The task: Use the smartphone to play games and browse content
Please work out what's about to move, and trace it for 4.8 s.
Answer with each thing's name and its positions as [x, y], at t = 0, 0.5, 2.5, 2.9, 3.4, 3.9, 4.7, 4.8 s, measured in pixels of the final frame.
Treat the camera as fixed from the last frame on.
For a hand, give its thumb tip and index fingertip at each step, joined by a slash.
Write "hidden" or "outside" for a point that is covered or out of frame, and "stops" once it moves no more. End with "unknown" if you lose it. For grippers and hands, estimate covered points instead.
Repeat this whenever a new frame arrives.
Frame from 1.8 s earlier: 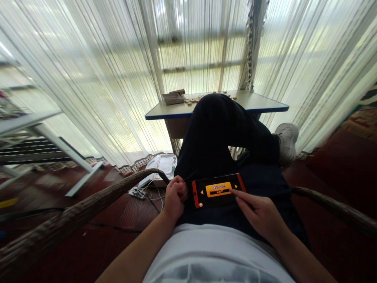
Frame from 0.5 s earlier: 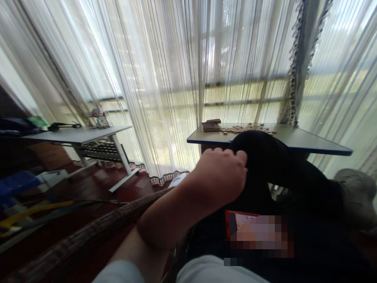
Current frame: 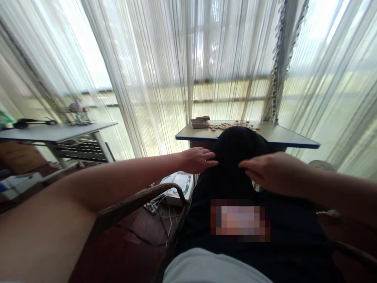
left hand: [204, 170]/[215, 163] [173, 192]/[170, 191] [172, 190]/[171, 186] stops
right hand: [252, 184]/[241, 177] [250, 221]/[233, 203] unknown

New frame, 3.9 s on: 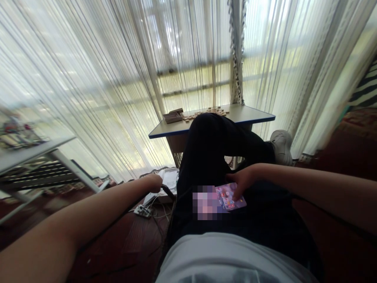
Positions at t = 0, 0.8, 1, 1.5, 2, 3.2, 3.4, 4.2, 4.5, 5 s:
smartphone: [220, 200] [220, 202] [220, 202] [207, 205] [214, 197] [228, 191] [216, 185] [216, 185] [217, 190] [211, 189]
left hand: [158, 191]/[156, 187] [157, 191]/[157, 187] [158, 190]/[158, 186] [159, 191]/[159, 187] [161, 191]/[162, 187] [217, 188]/[226, 186] [209, 186]/[212, 183] [204, 185]/[207, 183] [202, 187]/[206, 186] [199, 187]/[203, 184]

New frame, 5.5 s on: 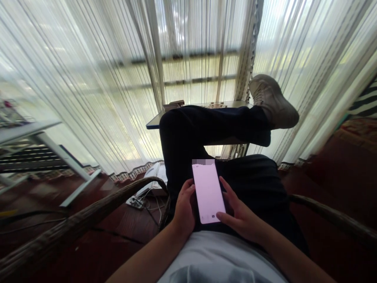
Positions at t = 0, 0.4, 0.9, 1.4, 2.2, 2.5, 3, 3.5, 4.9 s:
smartphone: [208, 191] [210, 192] [207, 191] [206, 190] [208, 189] [209, 192] [204, 198] stops
left hand: [196, 184]/[197, 180] [198, 186]/[201, 178] [196, 184]/[200, 177] [194, 184]/[198, 177] [193, 184]/[204, 180] [193, 182]/[203, 179] [185, 177]/[196, 177] [191, 176]/[197, 176] [186, 173]/[197, 176]
right hand: [219, 214]/[222, 178] [220, 219]/[224, 178] [220, 219]/[220, 180] [220, 217]/[219, 181] [222, 211]/[216, 188] [224, 210]/[217, 190] [222, 229]/[221, 200] [222, 223]/[221, 206] [218, 215]/[221, 187]

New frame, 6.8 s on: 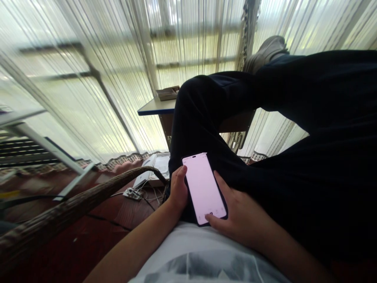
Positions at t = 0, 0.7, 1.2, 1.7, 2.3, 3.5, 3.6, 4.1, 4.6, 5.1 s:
right hand: [210, 215]/[216, 170] [211, 216]/[215, 170] [211, 214]/[215, 169] [214, 215]/[213, 170] [218, 210]/[208, 184] [220, 194]/[210, 176] [219, 194]/[209, 176] [216, 193]/[208, 176] [214, 194]/[208, 177] [214, 195]/[208, 178]

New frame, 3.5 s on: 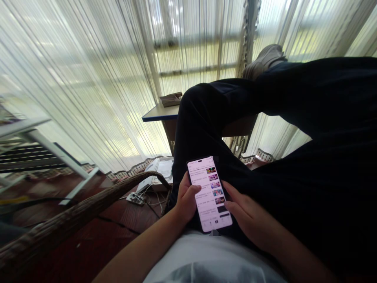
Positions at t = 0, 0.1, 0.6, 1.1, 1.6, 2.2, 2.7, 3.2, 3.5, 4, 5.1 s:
left hand: [201, 187]/[200, 172] [200, 186]/[200, 172] [201, 194]/[200, 170] [201, 188]/[199, 170] [200, 187]/[199, 170] [193, 178]/[200, 171] [192, 177]/[199, 172] [201, 187]/[200, 171] [199, 184]/[199, 171] [205, 195]/[201, 170] [196, 182]/[202, 173]

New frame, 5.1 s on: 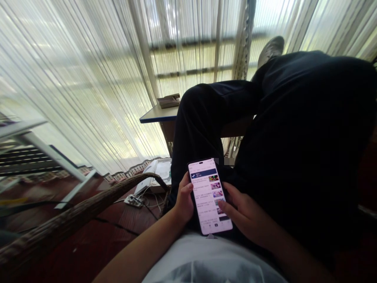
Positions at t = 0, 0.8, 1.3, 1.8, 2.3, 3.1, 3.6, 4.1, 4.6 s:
right hand: [219, 201]/[212, 184] [220, 200]/[213, 184] [220, 200]/[212, 185] [218, 205]/[213, 186] [217, 206]/[211, 187] [221, 211]/[213, 184] stops

